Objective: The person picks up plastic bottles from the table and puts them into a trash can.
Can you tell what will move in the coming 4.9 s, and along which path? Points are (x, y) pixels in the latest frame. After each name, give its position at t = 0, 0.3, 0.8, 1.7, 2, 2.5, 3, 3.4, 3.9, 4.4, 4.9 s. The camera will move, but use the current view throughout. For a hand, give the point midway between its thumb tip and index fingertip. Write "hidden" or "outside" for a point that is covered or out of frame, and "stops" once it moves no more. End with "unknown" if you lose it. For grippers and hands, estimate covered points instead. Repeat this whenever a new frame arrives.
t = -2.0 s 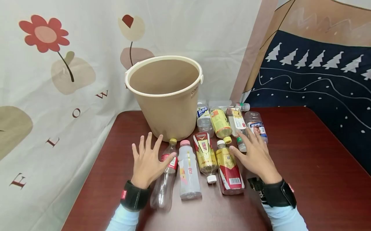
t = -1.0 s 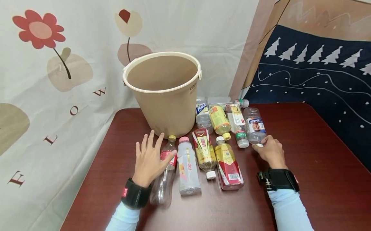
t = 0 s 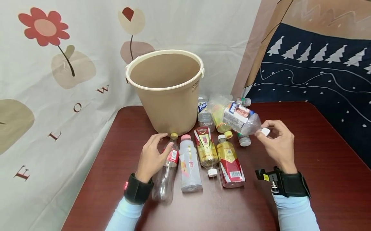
clear water bottle with blue and white portrait label: (237, 117) (221, 127) (207, 145) (205, 150) (204, 150) (200, 146) (178, 129) (153, 101) (139, 68) (161, 69) (159, 76)
clear bottle with white label and green neck band: (243, 135) (243, 135) (243, 135) (243, 135) (243, 135) (243, 135) (243, 135) (243, 135) (241, 120) stops
left hand: (171, 140) (175, 141) (177, 144) (180, 153) (181, 154) (176, 150) (155, 138) (130, 112) (121, 64) (152, 56) (161, 68)
right hand: (262, 130) (250, 135) (238, 146) (235, 147) (235, 147) (237, 139) (253, 133) (248, 136) (247, 139) stops

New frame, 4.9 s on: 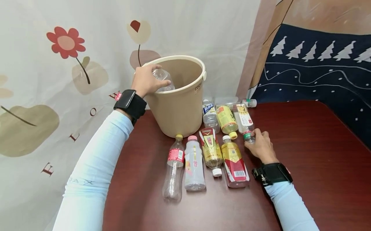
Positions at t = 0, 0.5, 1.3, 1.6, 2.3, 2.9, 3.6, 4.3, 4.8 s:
clear bottle with white label and green neck band: (245, 119) (245, 120) (244, 121) (244, 121) (255, 108) (230, 117) (205, 136) (197, 146) (197, 146)
left hand: (165, 73) (164, 84) (162, 83) (160, 80) (136, 108) (147, 130) (161, 139) (171, 148) (172, 150)
right hand: (251, 140) (251, 140) (252, 139) (255, 136) (276, 124) (267, 126) (247, 138) (241, 145) (239, 145)

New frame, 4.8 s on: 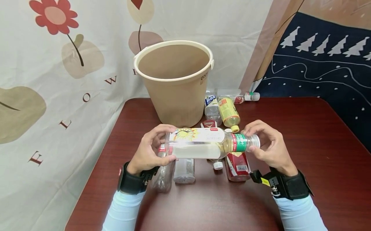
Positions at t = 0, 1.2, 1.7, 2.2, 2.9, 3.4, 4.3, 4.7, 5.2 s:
clear bottle with white label and green neck band: (209, 143) (174, 102) (155, 50) (155, 37) (184, 61) (185, 66) (189, 74) stops
red and gold drink bottle with white cap: (237, 164) (237, 164) (237, 164) (238, 158) (238, 159) (237, 160) (233, 159) (234, 150) (243, 138)
left hand: (177, 145) (142, 100) (127, 39) (143, 19) (163, 30) (159, 33) (165, 48) (163, 51) (164, 77)
right hand: (248, 142) (241, 142) (239, 150) (233, 162) (235, 163) (234, 163) (230, 163) (238, 153) (251, 133)

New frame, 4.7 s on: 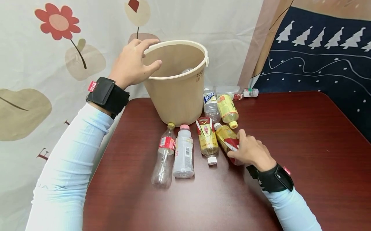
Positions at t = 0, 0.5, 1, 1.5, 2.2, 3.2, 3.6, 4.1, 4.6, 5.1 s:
red and gold drink bottle with white cap: (230, 142) (237, 130) (237, 125) (233, 130) (223, 140) (217, 142) (207, 133) (176, 104) (158, 64) (158, 55)
left hand: (159, 50) (160, 74) (156, 99) (175, 124) (188, 139) (182, 145) (172, 140) (144, 120) (130, 77) (140, 53)
right hand: (236, 147) (247, 127) (257, 121) (256, 124) (245, 132) (240, 136) (252, 118) (241, 123) (236, 121) (234, 124)

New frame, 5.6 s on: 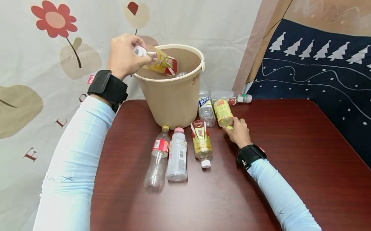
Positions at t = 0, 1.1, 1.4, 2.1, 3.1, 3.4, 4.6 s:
red and gold drink bottle with white cap: (159, 62) (175, 72) stops
yellow-label bottle with yellow cap: (223, 113) (223, 114) (226, 112) (226, 115) (206, 127) (204, 132) (203, 139)
left hand: (145, 53) (153, 60) (153, 67) (163, 120) (176, 124) (179, 130) (180, 140)
right hand: (230, 127) (232, 125) (236, 122) (247, 124) (240, 132) (240, 135) (236, 141)

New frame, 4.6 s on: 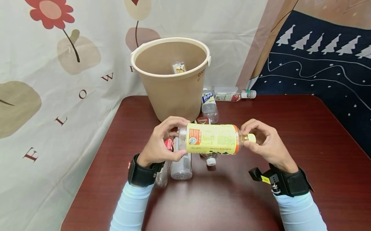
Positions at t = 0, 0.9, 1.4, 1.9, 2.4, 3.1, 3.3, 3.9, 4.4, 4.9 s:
yellow-label bottle with yellow cap: (213, 139) (191, 120) (167, 89) (156, 52) (160, 50) (169, 62) (185, 65) hidden hidden hidden
red and gold drink bottle with white cap: (209, 158) (209, 158) (209, 158) (215, 144) (223, 144) (259, 146) (264, 146) (258, 148) (262, 139) (266, 136)
left hand: (187, 139) (164, 127) (141, 96) (136, 48) (146, 39) (166, 45) (171, 48) (167, 53) (163, 98) (174, 121)
right hand: (245, 141) (234, 134) (212, 156) (210, 160) (218, 156) (240, 143) (243, 142) (243, 142) (245, 140) (252, 140)

